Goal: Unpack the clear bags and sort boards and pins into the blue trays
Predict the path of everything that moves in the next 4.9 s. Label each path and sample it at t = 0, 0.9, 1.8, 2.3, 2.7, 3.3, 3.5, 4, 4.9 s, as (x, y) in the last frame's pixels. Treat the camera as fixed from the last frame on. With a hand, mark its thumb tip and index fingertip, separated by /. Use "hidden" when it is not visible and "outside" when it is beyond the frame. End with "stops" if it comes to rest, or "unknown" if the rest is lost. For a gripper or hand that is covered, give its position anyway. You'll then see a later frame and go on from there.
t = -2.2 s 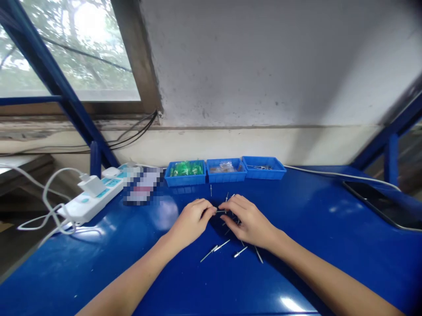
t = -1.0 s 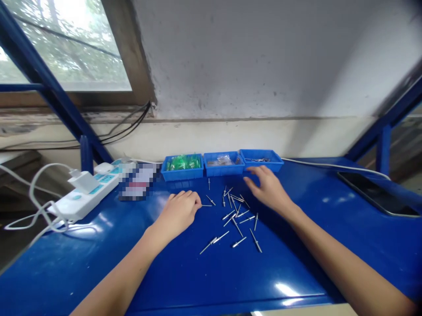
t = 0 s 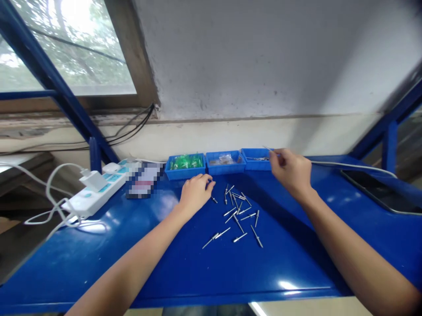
silver metal pin: (214, 199) (214, 199) (214, 198) (220, 195) (221, 190) hidden hidden hidden hidden
left hand: (213, 184)/(212, 182) (213, 186)/(219, 186) (209, 195)/(211, 199) (211, 191)/(213, 196) (214, 191)/(217, 193) (211, 200)/(212, 202) (214, 192)/(216, 195) (221, 193)/(224, 199) (223, 262)/(229, 224)
right hand: (272, 155)/(272, 157) (229, 192)/(226, 191) (239, 177)/(234, 177) (222, 200)/(221, 193) (227, 191)/(227, 194) (266, 160)/(271, 157) (239, 184)/(237, 178) (231, 194)/(228, 195) (285, 145)/(277, 142)

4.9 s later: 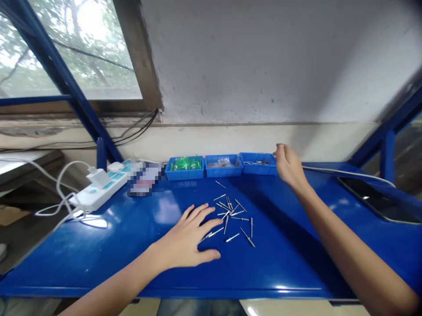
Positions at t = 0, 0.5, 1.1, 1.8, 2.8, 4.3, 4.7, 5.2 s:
silver metal pin: (220, 184) hidden hidden (209, 195) (217, 197) (221, 192) hidden hidden
silver metal pin: hidden hidden hidden hidden hidden hidden (212, 208) (218, 198)
silver metal pin: (232, 238) (223, 228) (213, 239) stops
pile of silver metal pins: (230, 212) (230, 205) (216, 212) (212, 217) (224, 216) stops
left hand: (216, 258)/(224, 223) (230, 205)/(235, 195) (206, 203)/(209, 200) (202, 194)/(206, 191) (211, 196)/(212, 202) (215, 206)/(214, 205) (205, 202)/(204, 207) (212, 200)/(212, 201)
right hand: (280, 150)/(274, 148) (226, 229)/(226, 185) (218, 243)/(210, 198) (211, 230)/(213, 217) (226, 198)/(224, 198) (231, 197)/(232, 197) (242, 182)/(244, 176) (223, 199)/(225, 203)

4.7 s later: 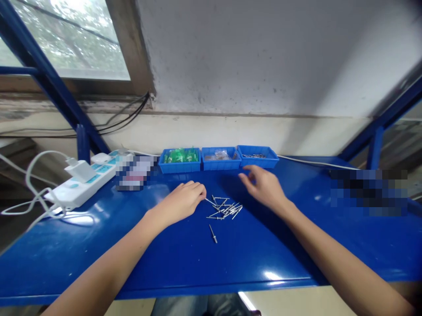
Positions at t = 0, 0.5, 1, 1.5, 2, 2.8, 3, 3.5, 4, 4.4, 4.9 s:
silver metal pin: (210, 201) (217, 191) (258, 146) hidden hidden hidden hidden hidden hidden hidden hidden
silver metal pin: hidden hidden hidden (219, 192) (222, 195) (223, 192) (223, 194) (221, 195) (222, 190) (265, 143) hidden
left hand: (203, 195)/(203, 201) (211, 194)/(211, 194) (213, 199)/(216, 194) (211, 191)/(212, 195) (214, 194)/(219, 197) (215, 191)/(221, 192) (216, 192)/(221, 194) (213, 188)/(212, 199) (214, 190)/(216, 194) (221, 194)/(220, 191) (216, 196)/(218, 194)
right hand: (242, 174)/(244, 168) (223, 192)/(224, 196) (260, 155)/(259, 157) (224, 189)/(230, 201) (225, 192)/(232, 209) (228, 191)/(234, 204) (229, 191)/(235, 205) (228, 194)/(233, 206) (227, 194)/(228, 197) (267, 153)/(266, 162) (224, 192)/(221, 189)

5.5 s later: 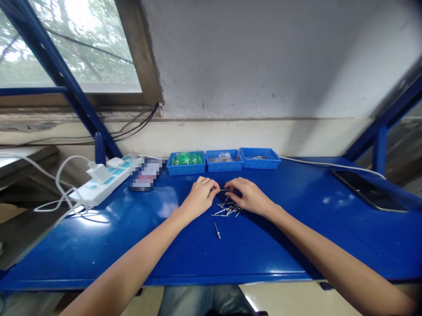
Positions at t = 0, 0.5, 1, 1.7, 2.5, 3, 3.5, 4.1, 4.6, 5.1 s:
silver metal pin: (223, 190) (224, 186) (278, 144) hidden hidden hidden hidden hidden hidden hidden
silver metal pin: hidden hidden hidden hidden hidden hidden (215, 199) (215, 199) (224, 191) (224, 190)
left hand: (218, 189)/(219, 192) (219, 187)/(221, 191) (219, 205)/(222, 205) (215, 190)/(218, 191) (215, 191)/(219, 190) (216, 186)/(220, 184) (216, 187)/(216, 193) (210, 196)/(210, 197) (219, 191)/(220, 194) (219, 188)/(220, 197)
right hand: (228, 193)/(226, 190) (231, 188)/(229, 187) (283, 151)/(278, 151) (226, 198)/(225, 195) (229, 193)/(227, 193) (230, 190)/(229, 190) (230, 191)/(228, 187) (264, 165)/(266, 160) (228, 191)/(229, 192) (230, 191)/(228, 190)

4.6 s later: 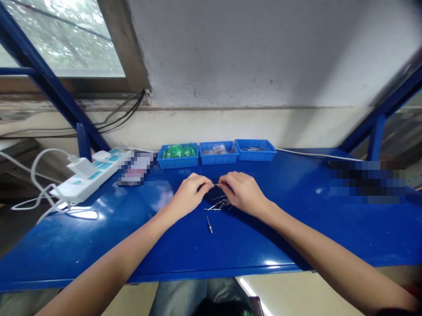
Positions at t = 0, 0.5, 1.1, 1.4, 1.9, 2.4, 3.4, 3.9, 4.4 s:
silver metal pin: hidden hidden hidden hidden (205, 195) (207, 196) (215, 179) hidden hidden
left hand: (211, 185)/(212, 188) (210, 182)/(211, 191) (209, 194)/(208, 197) (207, 200)/(203, 198) (200, 191)/(206, 193) (198, 194)/(199, 198) (210, 184)/(209, 187) (201, 191)/(203, 197) (206, 185)/(213, 179)
right hand: (220, 185)/(221, 185) (222, 184)/(219, 184) (245, 168)/(249, 160) (224, 185)/(223, 175) (218, 195)/(215, 185) (215, 198)/(212, 190) (227, 182)/(225, 182) (246, 164)/(246, 162) (220, 186)/(217, 187)

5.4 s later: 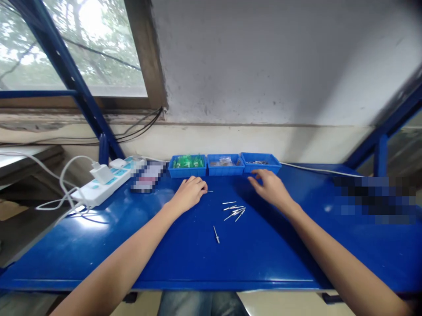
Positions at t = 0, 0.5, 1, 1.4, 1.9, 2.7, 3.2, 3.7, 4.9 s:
silver metal pin: (209, 191) (220, 197) (225, 192) (279, 151) hidden hidden hidden hidden hidden
silver metal pin: (229, 203) (229, 203) (229, 203) (229, 203) (222, 197) (271, 143) hidden hidden hidden
silver metal pin: hidden hidden hidden hidden hidden (232, 201) (223, 194) (227, 186) hidden
left hand: (206, 191)/(208, 193) (216, 193)/(220, 192) (219, 193)/(220, 200) (227, 211)/(224, 207) (216, 195)/(217, 201) (230, 205)/(228, 203) (219, 189)/(217, 198) (222, 189)/(222, 194) (217, 186)/(216, 195)
right hand: (250, 178)/(251, 174) (226, 198)/(225, 199) (228, 195)/(229, 195) (282, 157)/(278, 160) (227, 197)/(227, 197) (276, 153)/(274, 151) (229, 194)/(228, 196) (237, 187)/(237, 190) (230, 192)/(227, 193)

